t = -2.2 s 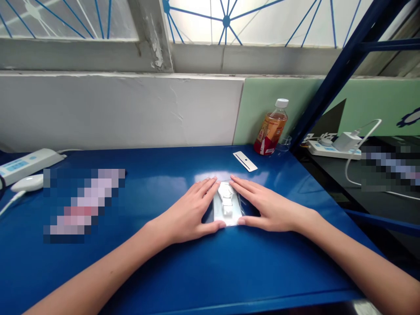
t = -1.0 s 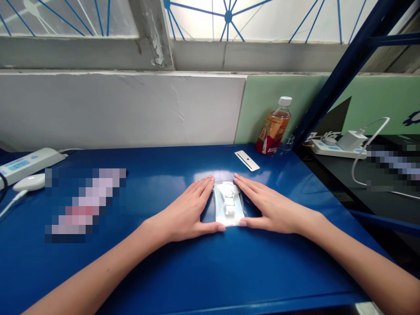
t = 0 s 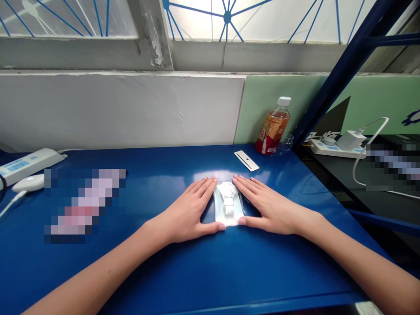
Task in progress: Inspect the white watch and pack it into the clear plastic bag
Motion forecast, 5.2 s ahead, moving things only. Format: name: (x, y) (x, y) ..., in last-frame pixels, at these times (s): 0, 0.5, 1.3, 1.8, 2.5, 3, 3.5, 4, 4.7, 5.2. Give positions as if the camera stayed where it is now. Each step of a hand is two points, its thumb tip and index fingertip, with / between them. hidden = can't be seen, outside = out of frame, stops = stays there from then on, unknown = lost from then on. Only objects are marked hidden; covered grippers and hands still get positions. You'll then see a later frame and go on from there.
white wristwatch: (227, 195) (227, 194) (227, 188) (225, 192) (226, 193) (226, 192) (227, 191) (229, 204) hidden hidden
clear plastic bag with white label and round tag: (228, 206) (228, 204) (222, 190) (220, 194) (220, 195) (222, 195) (224, 192) (225, 202) (223, 198) (222, 197)
left hand: (226, 228)/(221, 182) (223, 222)/(220, 181) (215, 206)/(215, 185) (215, 205)/(216, 185) (218, 210)/(212, 180) (216, 209)/(217, 185) (215, 199)/(220, 187) (214, 195)/(221, 185) (219, 220)/(218, 183) (217, 216)/(214, 182)
right hand: (241, 225)/(232, 180) (241, 223)/(232, 180) (244, 200)/(233, 182) (242, 207)/(233, 180) (241, 209)/(232, 181) (241, 214)/(232, 182) (246, 201)/(232, 196) (246, 190)/(241, 187) (239, 210)/(231, 185) (239, 213)/(233, 182)

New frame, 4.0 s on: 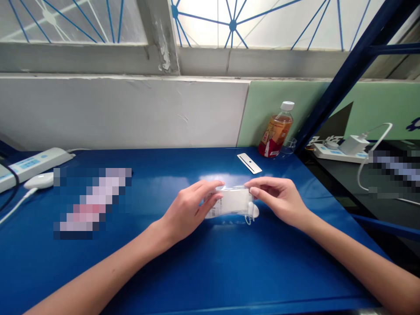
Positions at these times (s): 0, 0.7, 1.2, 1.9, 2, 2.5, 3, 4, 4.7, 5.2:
left hand: (219, 196)/(225, 187) (223, 221)/(221, 184) (220, 217)/(217, 183) (221, 215)/(214, 180) (223, 213)/(217, 180) (227, 212)/(224, 185) (227, 212)/(224, 185) (226, 212)/(224, 186) (227, 216)/(222, 188) (227, 215)/(222, 188)
right hand: (250, 191)/(245, 188) (242, 212)/(234, 186) (242, 214)/(236, 184) (240, 212)/(238, 181) (239, 209)/(238, 180) (240, 201)/(236, 186) (245, 198)/(234, 189) (251, 197)/(234, 183) (246, 198)/(235, 193) (241, 204)/(236, 199)

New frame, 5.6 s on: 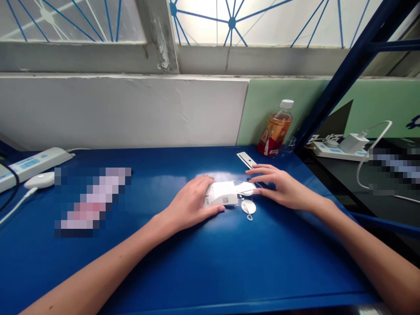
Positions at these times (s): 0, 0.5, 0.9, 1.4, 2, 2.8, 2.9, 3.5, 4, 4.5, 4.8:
white wristwatch: (244, 188) (247, 191) (260, 181) (271, 173) (234, 159) (229, 160) (228, 160) (228, 156) (227, 157) (231, 156) (232, 157)
left hand: (225, 209)/(218, 185) (227, 212)/(220, 182) (225, 211)/(224, 182) (228, 213)/(224, 185) (229, 206)/(230, 191) (238, 178)/(247, 193) (236, 179)/(245, 193) (232, 179)/(246, 188) (233, 182)/(251, 190) (233, 183)/(249, 193) (234, 185)/(250, 196)
right hand: (253, 193)/(247, 189) (246, 202)/(239, 190) (256, 183)/(258, 180) (273, 157)/(265, 165) (233, 149)/(218, 146) (226, 154)/(211, 151) (225, 154)/(210, 155) (232, 146)/(212, 153) (229, 150)/(210, 153) (238, 142)/(213, 154) (235, 142)/(209, 154)

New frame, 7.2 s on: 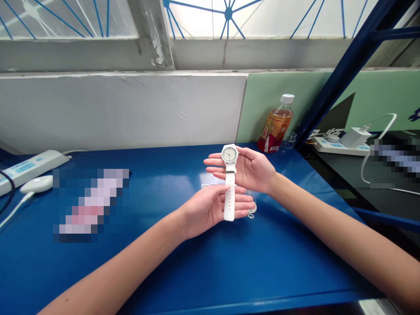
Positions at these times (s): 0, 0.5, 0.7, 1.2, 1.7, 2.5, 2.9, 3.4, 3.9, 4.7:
white wristwatch: (230, 157) (233, 155) (232, 159) (234, 160) (233, 161) (232, 162) (233, 160) (233, 161) (233, 160) (248, 145)
left hand: (233, 186)/(248, 192) (235, 186)/(246, 186) (242, 196)/(254, 196) (237, 189)/(253, 192) (239, 191)/(254, 195) (239, 194)/(253, 197) (238, 191)/(253, 197) (226, 181)/(250, 194) (218, 169)/(250, 193) (238, 185)/(243, 185)
right hand: (233, 149)/(211, 156) (229, 146)/(224, 151) (226, 156)/(211, 153) (223, 166)/(211, 155) (224, 162)/(211, 160) (243, 134)/(210, 158) (250, 131)/(213, 156) (248, 133)/(213, 157) (247, 134)/(213, 156) (252, 123)/(250, 132)

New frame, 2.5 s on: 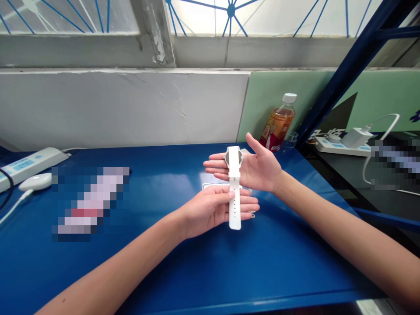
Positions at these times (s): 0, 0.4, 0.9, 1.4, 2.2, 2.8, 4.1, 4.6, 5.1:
white wristwatch: (234, 161) (235, 159) (235, 160) (235, 159) (251, 144) (232, 169) stops
left hand: (241, 193)/(255, 197) (239, 191)/(254, 196) (228, 180)/(252, 193) (220, 168)/(251, 192) (240, 184)/(245, 184) (239, 182)/(252, 190) (239, 182)/(253, 197) (240, 184)/(253, 198) (238, 184)/(253, 200)
right hand: (245, 133)/(212, 157) (252, 130)/(215, 155) (250, 131)/(214, 155) (250, 133)/(214, 155) (254, 122)/(252, 131) (223, 158)/(230, 162) (247, 132)/(214, 154) (250, 130)/(214, 152) (253, 128)/(214, 148)

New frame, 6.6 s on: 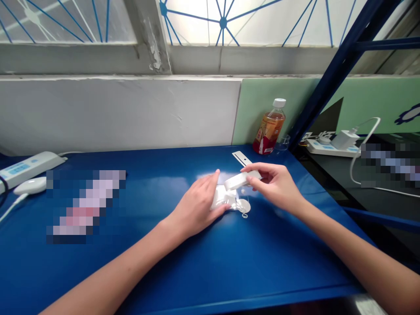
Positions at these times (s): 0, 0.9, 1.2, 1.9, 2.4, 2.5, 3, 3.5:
white wristwatch: (249, 178) (246, 184) (244, 186) (241, 188) (237, 189) (236, 189) (228, 191) (229, 192)
left hand: (229, 206)/(222, 175) (226, 203)/(221, 184) stops
right hand: (247, 179)/(241, 174) (242, 184)/(242, 186) (241, 185)/(238, 183) (248, 193)/(236, 192) (244, 194)/(233, 191) (246, 195)/(235, 193) (243, 203)/(226, 188) (238, 205)/(230, 189)

